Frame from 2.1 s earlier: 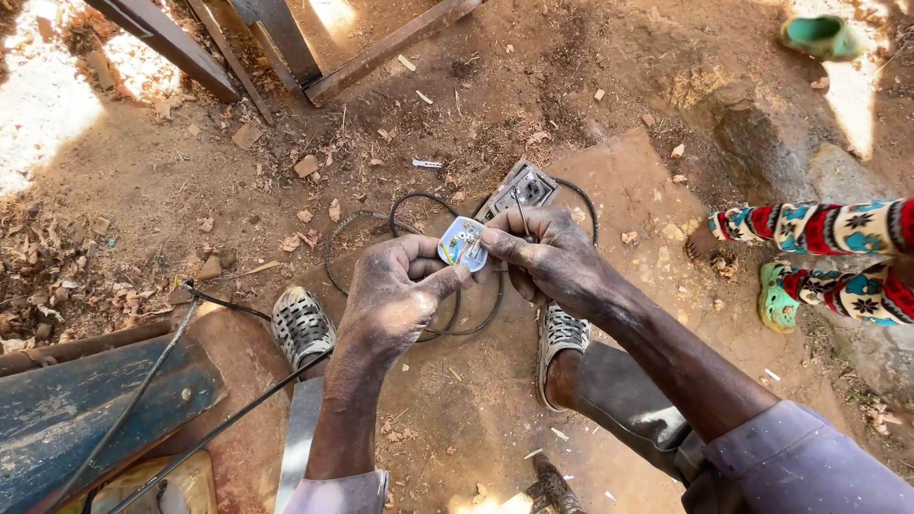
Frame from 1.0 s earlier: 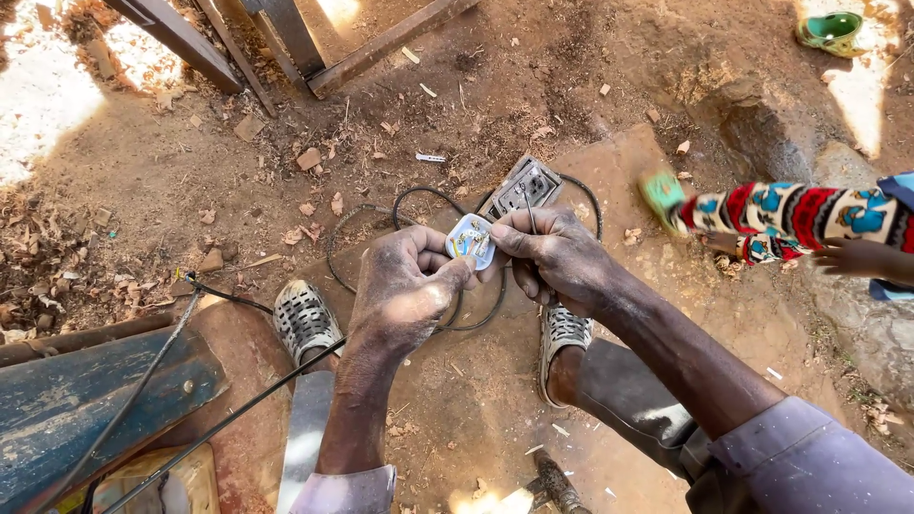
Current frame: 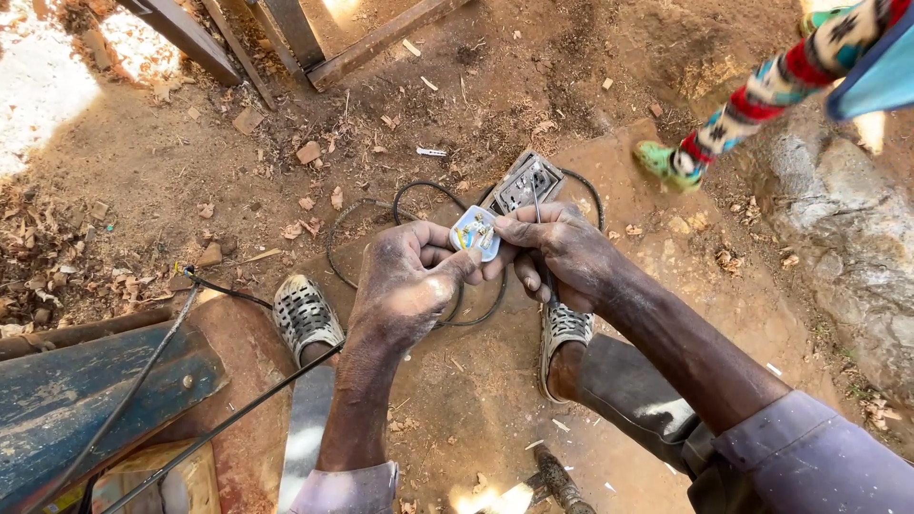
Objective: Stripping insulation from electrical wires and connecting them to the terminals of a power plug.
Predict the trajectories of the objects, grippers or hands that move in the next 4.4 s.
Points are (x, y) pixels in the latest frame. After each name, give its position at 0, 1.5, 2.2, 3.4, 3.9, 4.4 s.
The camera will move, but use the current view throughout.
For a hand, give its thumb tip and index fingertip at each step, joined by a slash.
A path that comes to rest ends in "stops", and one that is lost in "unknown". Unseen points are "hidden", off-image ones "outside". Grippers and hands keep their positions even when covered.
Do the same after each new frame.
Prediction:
open white power plug: (476, 234) (466, 237) (468, 233) (427, 234) (423, 244) (439, 253)
clear-handled tester screwdriver: (540, 226) (539, 224) (536, 226) (500, 241) (488, 234) (496, 193)
black electrical cable: (243, 410) (247, 404) (240, 376) (205, 434) (197, 464) (202, 467)
left hand: (481, 254)/(470, 257) (445, 248)/(460, 243) (467, 251)/(466, 241) (422, 254)/(429, 253) (414, 261)/(423, 281) (425, 261)/(425, 288)
right hand: (495, 221)/(493, 243) (485, 232)/(491, 252) (493, 230)/(479, 242) (505, 257)/(484, 233) (492, 218)/(488, 200) (492, 174)/(496, 168)

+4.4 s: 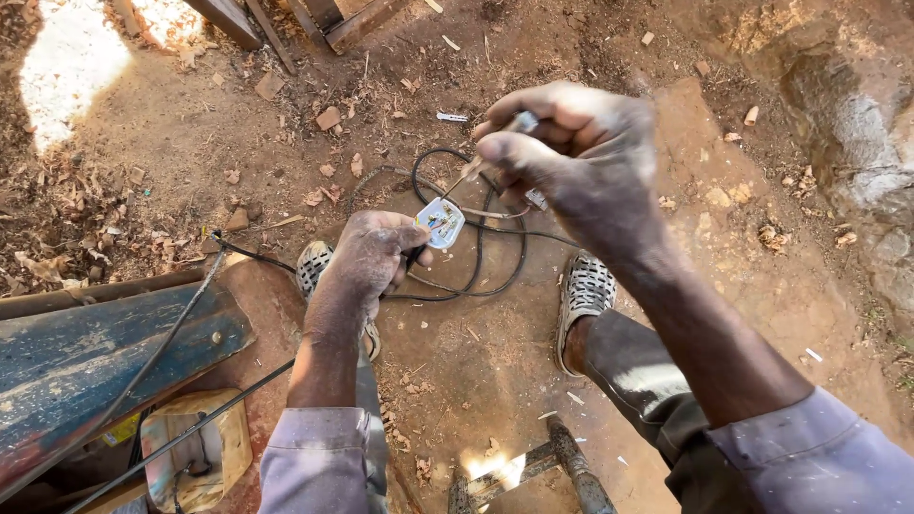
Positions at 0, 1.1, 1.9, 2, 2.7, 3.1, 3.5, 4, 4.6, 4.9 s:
open white power plug: (440, 223) (450, 223) (443, 223) (444, 223) (441, 221) (426, 217) (417, 214) stops
clear-handled tester screwdriver: (483, 160) (479, 173) (470, 183) (470, 183) (470, 183) (475, 194) (467, 198) (454, 218) stops
black electrical cable: (207, 418) (218, 387) (217, 385) (217, 384) (217, 385) (217, 365) (212, 371) (206, 375) stops
left hand: (425, 231)/(425, 258) (440, 236)/(441, 246) (432, 234)/(440, 247) (434, 233)/(441, 248) (433, 228)/(435, 246) (426, 229)/(419, 247) (410, 227)/(413, 236) (419, 234)/(414, 250) (412, 233)/(414, 241) (409, 229)/(411, 237)
right hand: (478, 139)/(484, 133) (468, 167)/(468, 153) (468, 181)/(458, 164) (468, 182)/(460, 163) (475, 180)/(467, 161) (471, 188)/(485, 207) (471, 204)/(458, 187) (475, 215)/(441, 205) (473, 210)/(454, 220) (455, 215)/(487, 229)

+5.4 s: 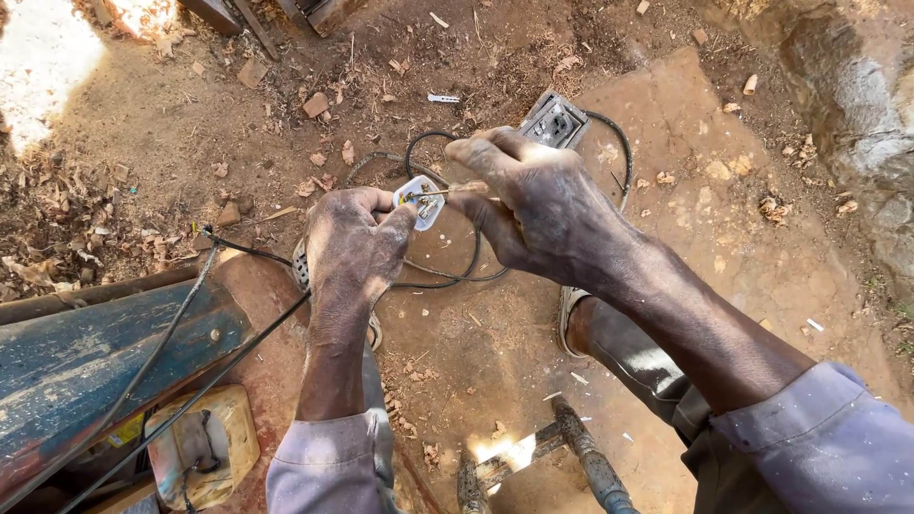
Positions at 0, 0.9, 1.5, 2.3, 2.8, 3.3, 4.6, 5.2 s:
open white power plug: (420, 201) (418, 199) (418, 197) (420, 191) (438, 200) (436, 191) (440, 195) (439, 199)
clear-handled tester screwdriver: (468, 187) (454, 194) (485, 189) (467, 202) (483, 146) (473, 145) (477, 154) (477, 156)
black electrical cable: (208, 384) (207, 383) (199, 401) (200, 392) (182, 421) (176, 412) stops
left hand: (409, 210)/(415, 221) (405, 206)/(416, 221) (406, 206)/(416, 224) (409, 203)/(416, 212) (434, 211)/(431, 208) (428, 197)/(417, 180) (427, 207)/(417, 218) (430, 210)/(427, 218)
right hand: (450, 192)/(448, 150) (456, 183)/(459, 172) (491, 194)/(487, 182) (458, 203)/(466, 208) (458, 161)/(472, 193) (447, 160)/(455, 191) (452, 170)/(455, 200) (451, 176)/(458, 204)

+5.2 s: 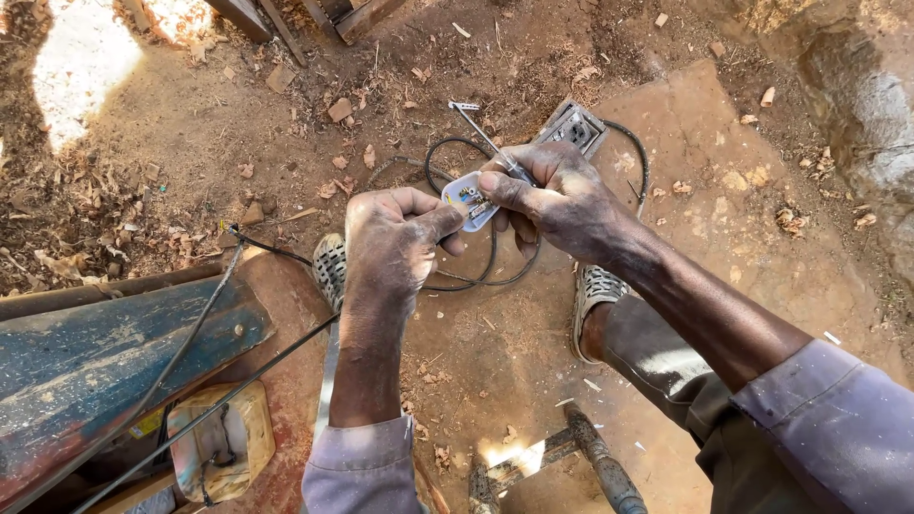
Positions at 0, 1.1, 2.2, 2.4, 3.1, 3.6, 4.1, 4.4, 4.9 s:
open white power plug: (470, 201) (475, 200) (476, 202) (475, 205) (477, 202) (438, 182) stops
clear-handled tester screwdriver: (508, 161) (515, 167) (514, 166) (514, 166) (514, 163) (509, 155) (511, 176) (507, 181) (501, 185)
black electrical cable: (223, 400) (233, 394) (243, 398) (247, 392) (253, 391) (213, 370) (206, 366) (217, 363) (221, 367)
left hand: (460, 212)/(457, 220) (464, 207)/(468, 219) (459, 207)/(463, 217) (458, 205)/(460, 220) (461, 201)/(468, 206) (424, 193)/(417, 178) (419, 184)/(401, 168) (424, 182)/(411, 175) (426, 186)/(412, 186)
right hand: (483, 180)/(489, 207) (485, 179)/(494, 211) (490, 179)/(497, 206) (486, 184)/(494, 211) (494, 179)/(496, 203) (521, 142)/(514, 135) (489, 177)/(495, 160) (488, 175)/(490, 158) (485, 184)/(490, 161)

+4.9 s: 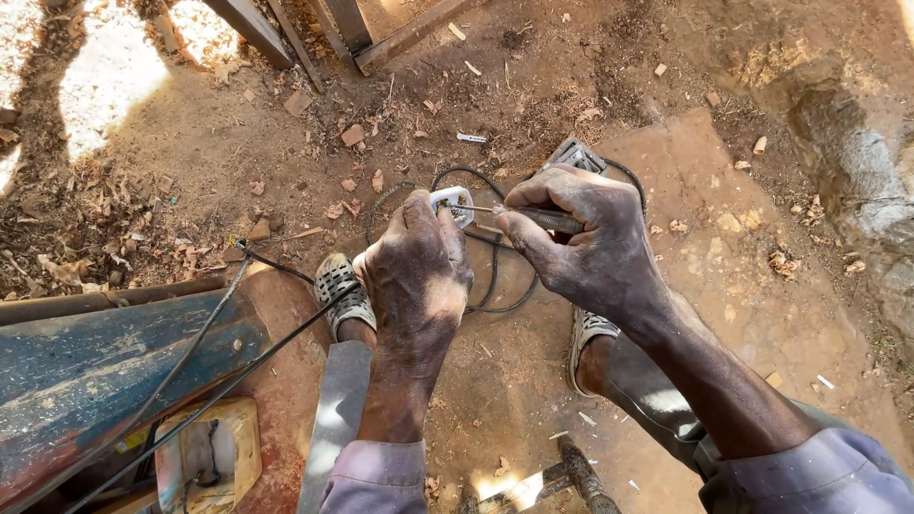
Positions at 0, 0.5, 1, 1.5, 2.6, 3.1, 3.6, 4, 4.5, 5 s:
open white power plug: (453, 206) (446, 208) (444, 207) (435, 210) (445, 213) (449, 214) (445, 214) (441, 214) (433, 211) (430, 208)
clear-handled tester screwdriver: (517, 216) (504, 225) (503, 226) (517, 231) (510, 229) (512, 228) (509, 232) (498, 233) (506, 228) (497, 222)
black electrical cable: (233, 378) (233, 378) (237, 381) (240, 403) (251, 397) (258, 392) (254, 393) (249, 392) (235, 393) (222, 401)
left hand: (442, 212)/(429, 212) (436, 215)/(423, 212) (430, 214)/(419, 210) (415, 205)/(421, 208) (430, 216)/(441, 215) (439, 221)/(447, 216) (435, 220)/(442, 218) (430, 216)/(429, 219) (420, 213)/(417, 218) (414, 209)/(410, 214)
right hand: (502, 214)/(507, 193) (500, 223)/(479, 215) (502, 227)/(489, 220) (500, 227)/(487, 219) (493, 226)/(487, 224) (502, 227)/(489, 237) (491, 231)/(482, 225) (487, 237)/(475, 226) (499, 227)/(490, 223) (493, 219)/(499, 200)

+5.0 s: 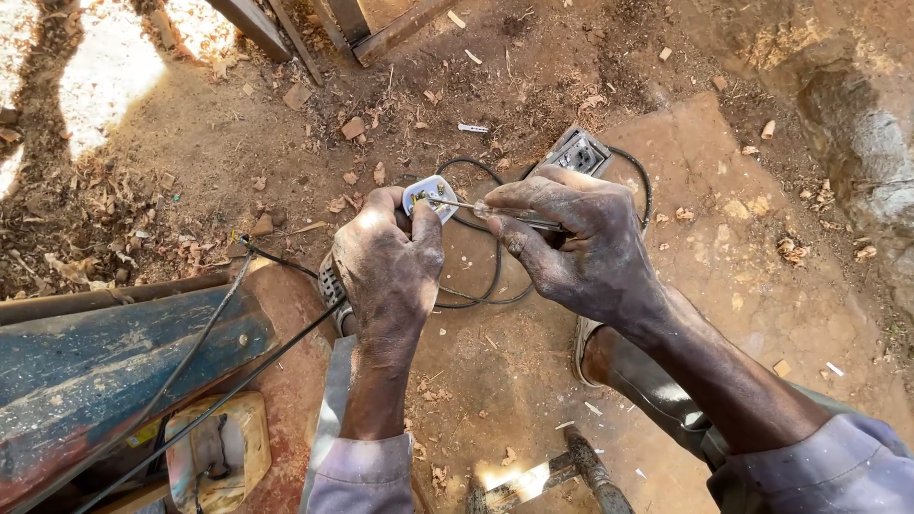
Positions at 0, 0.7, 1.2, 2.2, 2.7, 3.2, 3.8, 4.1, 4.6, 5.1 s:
open white power plug: (430, 200) (433, 205) (432, 205) (436, 207) (419, 221) (430, 212) (446, 210) (446, 217) (459, 214) (466, 213)
clear-handled tester screwdriver: (497, 213) (494, 216) (492, 222) (489, 219) (482, 229) (483, 218) (485, 238) (490, 236) (510, 246) (492, 234)
black electrical cable: (226, 397) (227, 385) (225, 379) (235, 379) (274, 360) (283, 348) (289, 343) (288, 349) (296, 340) (289, 348)
left hand: (414, 201)/(410, 206) (420, 209)/(413, 211) (426, 210)/(407, 212) (427, 210)/(416, 222) (411, 219)/(395, 227) (416, 223)/(402, 222) (436, 225)/(424, 220) (438, 227)/(423, 218) (450, 225)/(436, 216) (458, 222)/(447, 223)
right hand: (494, 210)/(499, 190) (488, 220)/(481, 205) (484, 229)/(499, 218) (491, 214)/(524, 246) (496, 215)/(501, 247) (503, 209)/(511, 242) (494, 222)/(497, 264) (495, 243)/(499, 237) (486, 247)/(499, 244) (501, 238)/(497, 262)

